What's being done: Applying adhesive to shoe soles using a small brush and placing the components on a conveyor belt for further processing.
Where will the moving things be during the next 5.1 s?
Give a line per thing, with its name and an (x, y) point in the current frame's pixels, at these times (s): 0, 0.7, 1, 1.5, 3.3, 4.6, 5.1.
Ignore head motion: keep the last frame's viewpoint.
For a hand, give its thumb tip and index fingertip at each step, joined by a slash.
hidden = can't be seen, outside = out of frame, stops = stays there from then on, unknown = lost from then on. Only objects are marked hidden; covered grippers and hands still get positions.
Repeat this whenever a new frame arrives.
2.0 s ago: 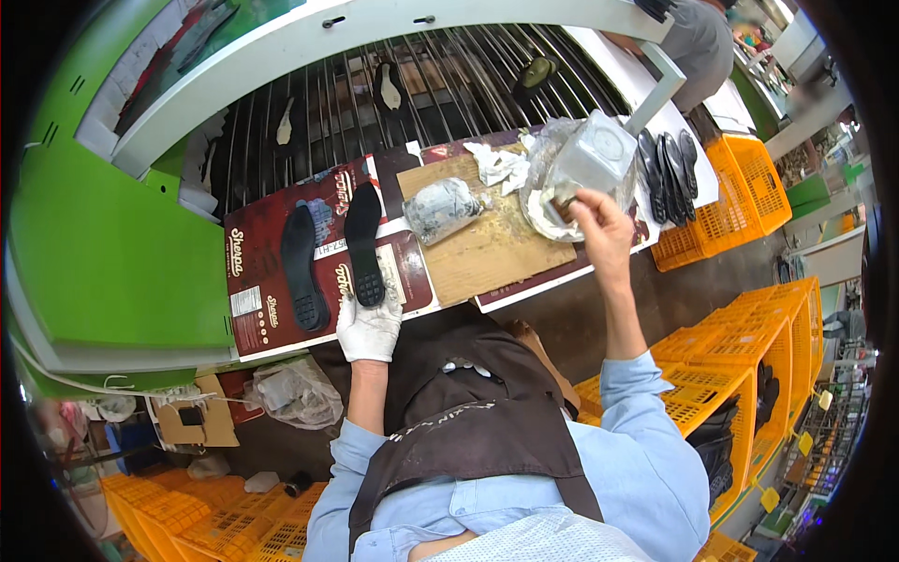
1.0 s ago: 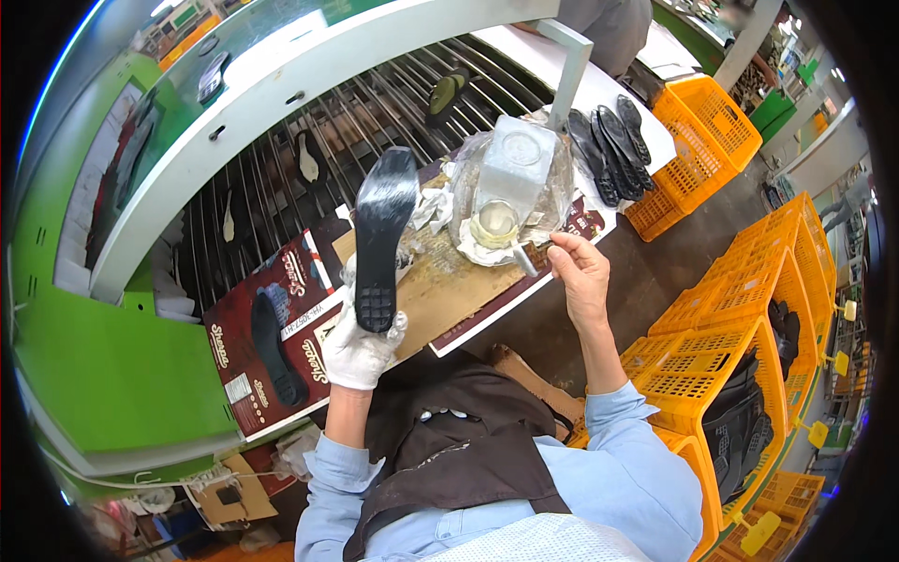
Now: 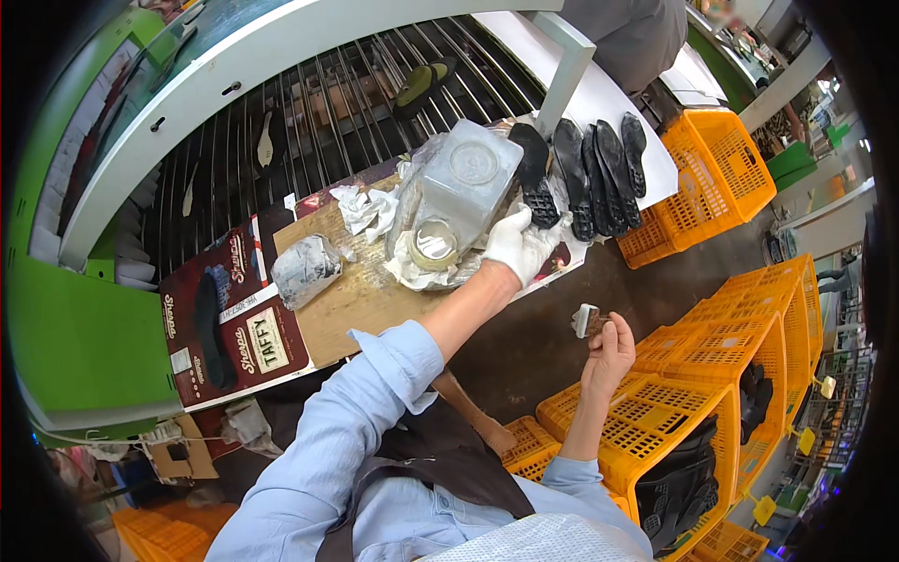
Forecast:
black shoe sole: (532, 171) (532, 204) stops
small adhesive brush: (591, 322) (570, 285) (523, 273) (461, 258) (450, 271) (436, 242) (437, 248)
small stack of black soles: (211, 327) (211, 327) (211, 327) (214, 323) (193, 335) (217, 326) (216, 324)
left hand: (524, 208)/(539, 199) (473, 229)/(496, 234) (282, 278)/(302, 269) (233, 350)/(211, 348) (195, 406)/(221, 358) (240, 362)/(210, 354) (239, 360)/(210, 353)
right hand: (609, 323)/(611, 313) (589, 285)/(585, 274) (537, 265)/(533, 248) (478, 248)/(480, 231) (467, 262)/(467, 245) (443, 245)/(440, 230) (438, 255)/(437, 234)

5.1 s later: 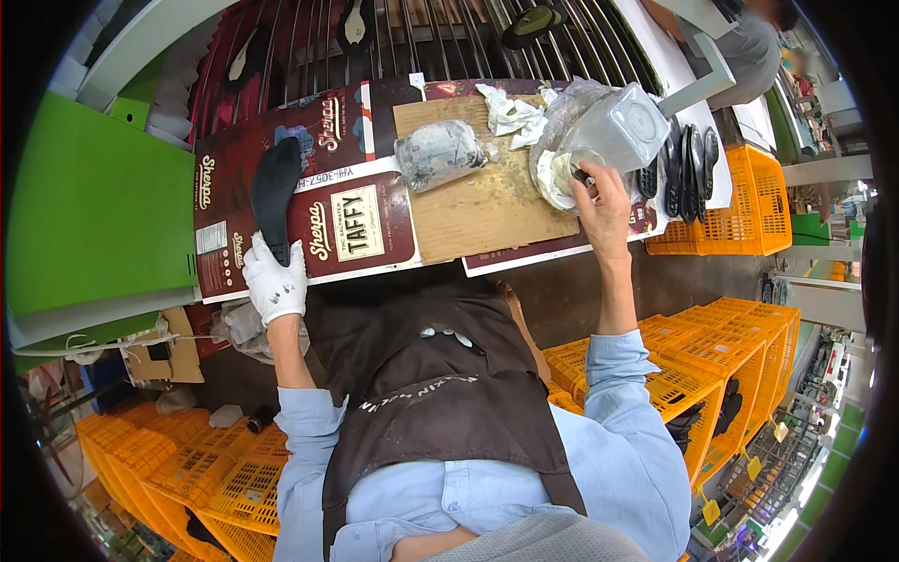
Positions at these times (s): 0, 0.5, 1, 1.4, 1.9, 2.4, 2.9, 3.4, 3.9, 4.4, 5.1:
thick stack of black soles: hidden outside outside (726, 15) (697, 89) (659, 77) (558, 93) (401, 171) (382, 200) (374, 185) (357, 212)
left hand: (295, 244)/(257, 231) (295, 247)/(256, 233) (296, 249)/(257, 235) (299, 248)/(257, 235) (299, 248)/(256, 233) (300, 247)/(256, 232) (374, 211)/(337, 174) (364, 166)/(414, 138) (346, 190)/(403, 165) (359, 193)/(394, 171) (321, 203)/(368, 181)
right hand: (577, 183)/(584, 165) (679, 126)/(686, 110) outside/(712, 5) (736, 41)/(721, 35) (669, 174)/(651, 133) (635, 165)/(618, 118) (575, 181)/(545, 139) (471, 234)/(459, 195) (432, 260)/(434, 207) (434, 264)/(440, 201) (525, 211)/(471, 198)

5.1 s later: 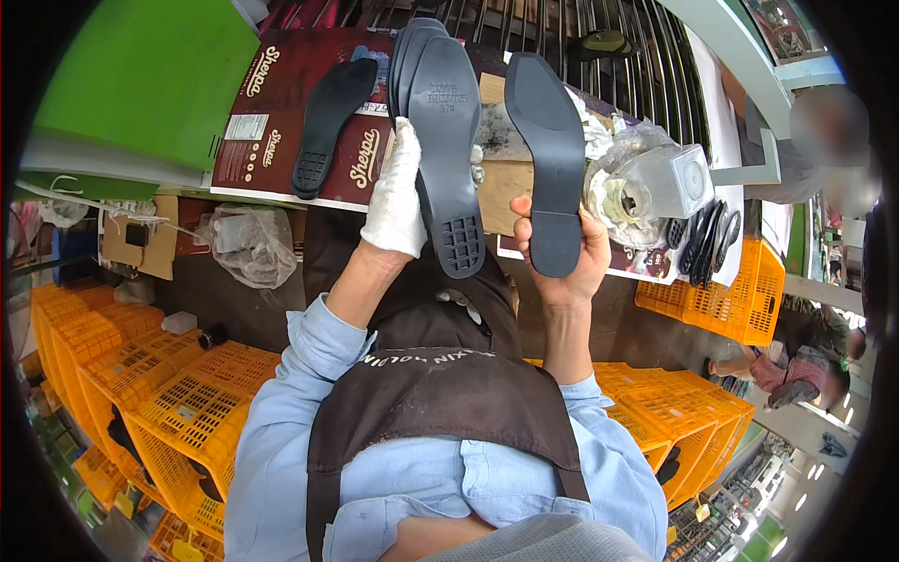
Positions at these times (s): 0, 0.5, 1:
right hand: (587, 211)/(543, 180) (474, 229)/(499, 180) (585, 225)/(561, 179)

